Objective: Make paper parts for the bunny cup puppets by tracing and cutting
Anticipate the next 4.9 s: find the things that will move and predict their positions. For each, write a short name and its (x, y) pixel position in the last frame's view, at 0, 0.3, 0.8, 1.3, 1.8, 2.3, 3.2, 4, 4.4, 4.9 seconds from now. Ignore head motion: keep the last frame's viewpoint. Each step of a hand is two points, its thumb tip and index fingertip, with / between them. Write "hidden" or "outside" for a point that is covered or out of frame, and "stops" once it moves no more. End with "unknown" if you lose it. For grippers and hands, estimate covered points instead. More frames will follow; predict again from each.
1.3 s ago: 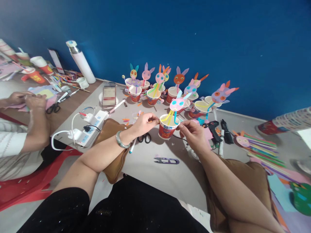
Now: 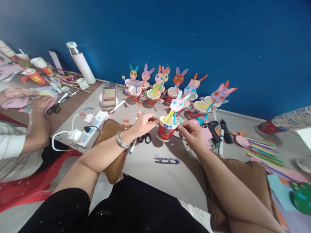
bunny cup puppet with pink face and light blue ears: (168, 126) (168, 124) (168, 126) (165, 123) (165, 122) (172, 114) (174, 87) (171, 92) stops
left hand: (160, 122)/(158, 123) (159, 121)/(157, 122) (160, 121)/(158, 122) (157, 120)/(156, 121) (156, 120)/(156, 121) (161, 120)/(155, 109) (158, 123)/(158, 120) stops
right hand: (177, 125)/(179, 129) (175, 126)/(178, 128) (178, 124)/(180, 128) (173, 131)/(173, 124) (171, 131)/(168, 128) (175, 123)/(174, 123) (175, 94)/(174, 95) unknown

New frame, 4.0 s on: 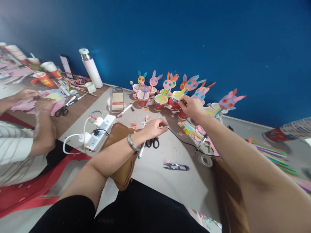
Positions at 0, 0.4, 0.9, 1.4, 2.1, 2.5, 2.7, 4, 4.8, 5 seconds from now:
bunny cup puppet with pink face and light blue ears: (179, 98) (177, 100) (178, 100) (178, 101) (175, 103) (174, 103) (176, 99) (173, 103) stops

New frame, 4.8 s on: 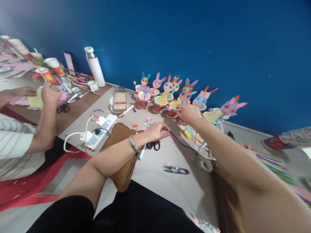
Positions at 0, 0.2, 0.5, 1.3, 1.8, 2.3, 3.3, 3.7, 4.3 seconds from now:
bunny cup puppet with blue face and pink ears: (185, 118) (185, 118) (189, 114) (190, 113) stops
black and clear pen: (203, 147) (203, 147) (203, 147) (203, 147) hidden hidden hidden hidden (209, 147)
left hand: (168, 134)/(168, 131) (168, 134)/(168, 132) (169, 134)/(168, 132) (169, 134)/(168, 132) (168, 133)/(168, 132) (170, 127)/(168, 129) (165, 131)/(167, 130) (163, 132)/(164, 133) (161, 132)/(160, 133)
right hand: (177, 110)/(177, 109) (183, 111)/(184, 108) (188, 115)/(190, 113) (190, 116)/(193, 115) (193, 140)/(194, 140) (187, 142)/(180, 139) (188, 146)/(179, 142) (186, 145)/(179, 143) (216, 135)/(214, 137)

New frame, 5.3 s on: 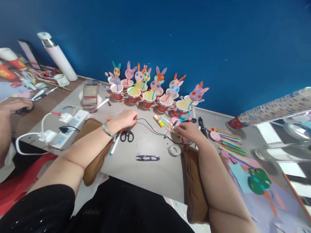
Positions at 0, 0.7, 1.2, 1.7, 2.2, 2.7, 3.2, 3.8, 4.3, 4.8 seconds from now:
pink paper scrap: (184, 133) (184, 133) (184, 133) (184, 134) (184, 132) (190, 127) (161, 130) (158, 129) (154, 132) (154, 130)
left hand: (134, 121)/(135, 121) (132, 98)/(128, 107) (120, 85)/(117, 95) (120, 131)/(124, 130) (114, 123)/(115, 123) (141, 134)/(143, 130) (161, 133)/(162, 122) (161, 129)/(149, 130) (158, 131)/(150, 132) (157, 128)/(148, 132)
right hand: (176, 127)/(178, 133) (182, 127)/(183, 129) (181, 127)/(185, 130) (184, 129)/(188, 131) (186, 129)/(188, 128) (197, 127)/(196, 128) (164, 130)/(171, 135) (155, 131)/(157, 138) (153, 135)/(155, 138) (156, 131)/(159, 138)

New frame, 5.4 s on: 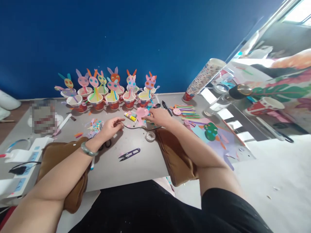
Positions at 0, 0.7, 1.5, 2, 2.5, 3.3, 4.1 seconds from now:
lavender paper sheet: (221, 148) (221, 148) (210, 143) (208, 139) (205, 135) (207, 139) (186, 120)
left hand: (127, 124)/(125, 120) (126, 127)/(127, 126) (125, 127)/(127, 126) (125, 126)/(128, 126) (125, 126)/(128, 125) (124, 125)/(125, 125) (120, 113)/(118, 124)
right hand: (146, 116)/(150, 116) (214, 159)/(215, 155) (212, 150)/(215, 153) unknown

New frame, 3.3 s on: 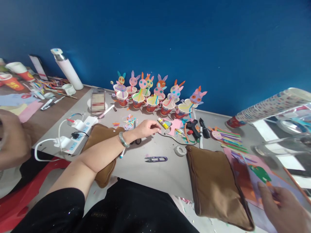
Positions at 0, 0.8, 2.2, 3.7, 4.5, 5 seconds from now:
lavender paper sheet: (258, 183) (245, 151) (154, 140) (160, 139) stops
roll of tape: (181, 150) (181, 150) hidden (156, 137) (158, 139) (160, 140)
black and clear pen: hidden hidden hidden (154, 128) (156, 119) (156, 119)
left hand: (159, 130)/(160, 130) (161, 118)/(154, 127) (146, 135)/(146, 134) (149, 152)/(145, 149) (148, 155)/(146, 150) (151, 153)/(155, 153)
right hand: (260, 183)/(264, 190) (200, 159)/(198, 148) unknown

